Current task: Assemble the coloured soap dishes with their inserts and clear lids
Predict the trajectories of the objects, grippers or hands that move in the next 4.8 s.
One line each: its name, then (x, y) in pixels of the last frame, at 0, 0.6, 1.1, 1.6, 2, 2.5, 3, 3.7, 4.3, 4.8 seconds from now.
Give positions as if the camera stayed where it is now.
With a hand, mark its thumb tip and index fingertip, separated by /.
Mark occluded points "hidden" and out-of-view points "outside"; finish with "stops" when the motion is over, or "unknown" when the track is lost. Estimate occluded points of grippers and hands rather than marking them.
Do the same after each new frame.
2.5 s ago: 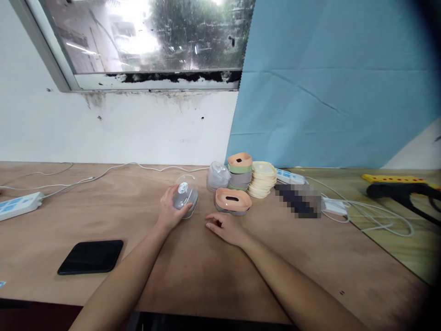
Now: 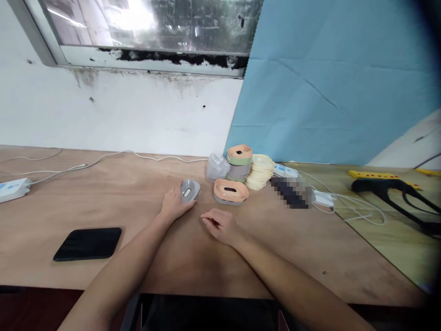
grey soap dish: (189, 191) (207, 191) (191, 183) (195, 185) (196, 187) (196, 187) (205, 195) (237, 181) (233, 187) (234, 189)
cream soap dish insert: (187, 192) (213, 193) (244, 171) (270, 151) (260, 158) (260, 159) (265, 162) stops
left hand: (195, 202)/(184, 182) (205, 208)/(192, 181) (189, 198)/(173, 176) (193, 200)/(177, 176) (193, 201)/(178, 176) (194, 203)/(177, 177) (214, 209)/(185, 184) (208, 205)/(192, 182) (208, 213)/(202, 196) (209, 211)/(203, 199)
right hand: (205, 221)/(200, 220) (204, 214)/(210, 218) (249, 196)/(244, 197) (270, 163)/(272, 164) (260, 164)/(263, 164) (259, 165)/(261, 161) (214, 215)/(211, 208) (249, 195)/(244, 194) (249, 196)/(244, 195) (249, 193)/(248, 188)

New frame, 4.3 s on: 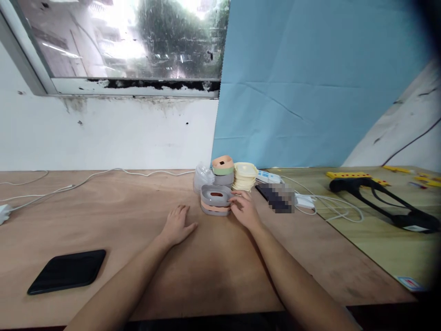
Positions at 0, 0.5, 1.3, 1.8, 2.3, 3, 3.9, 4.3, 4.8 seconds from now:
cream soap dish insert: (245, 169) (245, 169) (245, 169) (245, 169) (243, 170) (245, 161) (194, 217) (200, 239) (204, 246)
left hand: (196, 223)/(190, 207) (197, 222)/(192, 210) (172, 212)/(163, 203) (173, 213)/(166, 204) (173, 214)/(166, 205) (173, 211)/(166, 202) (178, 209)/(177, 194) (189, 220)/(189, 223) (189, 216)/(185, 197)
right hand: (233, 203)/(229, 202) (232, 200)/(231, 195) (260, 187)/(257, 191) (250, 183)/(259, 173) (243, 178)/(251, 168) (250, 173)/(254, 168) (213, 216)/(212, 212) (224, 204)/(226, 191) (224, 210)/(226, 202)

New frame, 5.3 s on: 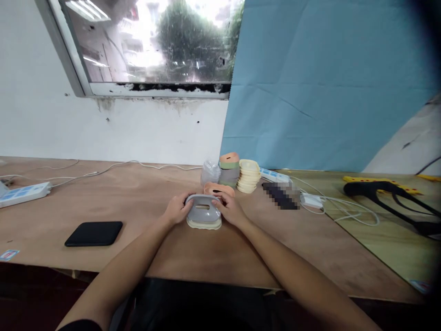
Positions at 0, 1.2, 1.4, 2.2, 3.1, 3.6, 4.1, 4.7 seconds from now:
clear soap dish lid: (211, 168) (211, 168) (211, 168) hidden (198, 183) (207, 200) (207, 206) (208, 209)
grey soap dish: (203, 209) (205, 217) stops
cream soap dish insert: (204, 224) (204, 224) (204, 224) (204, 224) (204, 224) (204, 224) (204, 224) (205, 215)
left hand: (193, 202)/(197, 195) (197, 206)/(192, 213) (197, 206)/(192, 212) (216, 168)/(214, 156) (181, 177)/(188, 189) (191, 190)/(190, 208) (194, 197)/(193, 209) (197, 200)/(194, 212)
right hand: (213, 201)/(213, 195) (213, 207)/(215, 213) (213, 207)/(213, 210) (213, 208)/(214, 210) (212, 206)/(214, 196) (212, 217)/(220, 185) (213, 219)/(214, 193) (218, 224)/(215, 197)

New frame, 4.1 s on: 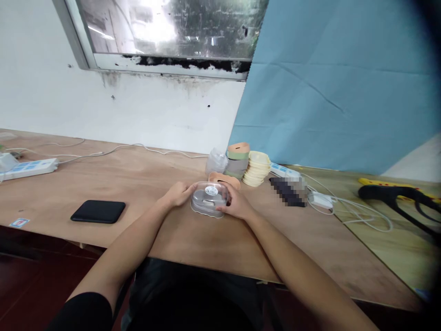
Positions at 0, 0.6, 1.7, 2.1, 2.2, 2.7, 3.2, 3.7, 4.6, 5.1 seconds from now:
clear soap dish lid: (210, 194) (211, 198) (212, 197) (209, 196) (210, 194) (210, 195) (198, 192) (193, 186) (165, 154) (165, 153)
grey soap dish: (207, 204) (210, 204) (210, 204) (208, 201) (209, 198) (209, 199) (198, 197) (196, 193) (165, 157) (164, 156)
left hand: (198, 184)/(195, 196) (201, 188)/(196, 199) (201, 189)/(199, 192) (200, 187)/(201, 188) (200, 187)/(201, 186) (202, 189)/(201, 183) (190, 179)/(191, 179) (212, 204)/(212, 190) (171, 164)/(174, 158) (176, 167)/(175, 159)
right hand: (216, 208)/(219, 182) (220, 213)/(220, 186) (223, 214)/(220, 193) (220, 213)/(219, 192) (219, 211)/(218, 191) (219, 212)/(219, 193) (216, 205)/(219, 200) (217, 204)/(218, 199) (272, 167)/(274, 163) (263, 165)/(262, 162)

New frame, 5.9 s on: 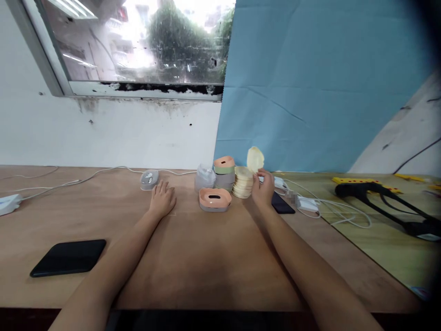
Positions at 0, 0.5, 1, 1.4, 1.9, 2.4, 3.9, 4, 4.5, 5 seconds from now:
cream soap dish insert: (255, 160) (193, 214) (195, 224) (188, 242) stops
peach soap dish: (215, 198) (215, 198) (215, 198) (214, 198) (207, 199) (201, 211) (192, 224) stops
clear soap dish lid: (206, 172) (206, 172) (206, 172) (206, 172) (206, 172) (206, 172) (204, 176) (204, 175) (192, 205) (192, 212)
left hand: (175, 197)/(174, 189) (192, 218)/(186, 195) (188, 212)/(193, 203) (193, 215)/(195, 208) (189, 213)/(187, 193) (188, 212)/(184, 193) (183, 211)/(182, 213) (183, 210)/(181, 213) (182, 208)/(176, 189) (183, 210)/(182, 203)
right hand: (256, 176)/(255, 175) (208, 225)/(205, 221) (219, 207)/(217, 201) (218, 208)/(220, 198) (217, 209)/(220, 208) (217, 209)/(214, 201) (207, 178)/(207, 179) (207, 178)/(208, 179) (209, 207)/(210, 210) unknown

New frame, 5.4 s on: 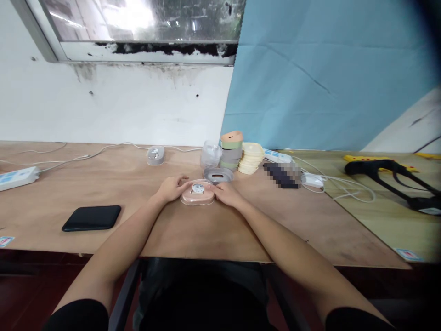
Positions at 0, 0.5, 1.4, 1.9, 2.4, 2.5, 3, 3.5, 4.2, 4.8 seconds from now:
peach soap dish: (198, 194) (197, 195) (196, 190) (151, 153) (155, 148) stops
clear soap dish lid: (198, 189) (197, 188) (196, 185) (150, 149) (154, 144) stops
cream soap dish insert: (253, 149) (253, 149) (253, 149) (253, 149) (253, 149) (253, 149) (253, 149) (253, 149) (265, 144) (202, 169)
left hand: (191, 183)/(189, 184) (190, 179)/(183, 189) (188, 204)/(191, 175) (160, 161)/(142, 149) (165, 151)/(142, 145) (165, 150)/(140, 146) (181, 169)/(172, 157) (194, 187)/(191, 178) (193, 187)/(190, 179) (192, 181)/(184, 161)
right hand: (207, 185)/(218, 199) (208, 184)/(218, 199) (210, 181)/(217, 197) (207, 187)/(214, 196) (207, 191)/(211, 196) (207, 191)/(210, 196) (219, 177)/(217, 179) (259, 160)/(267, 152) (260, 160)/(261, 157) (214, 185)/(215, 181)

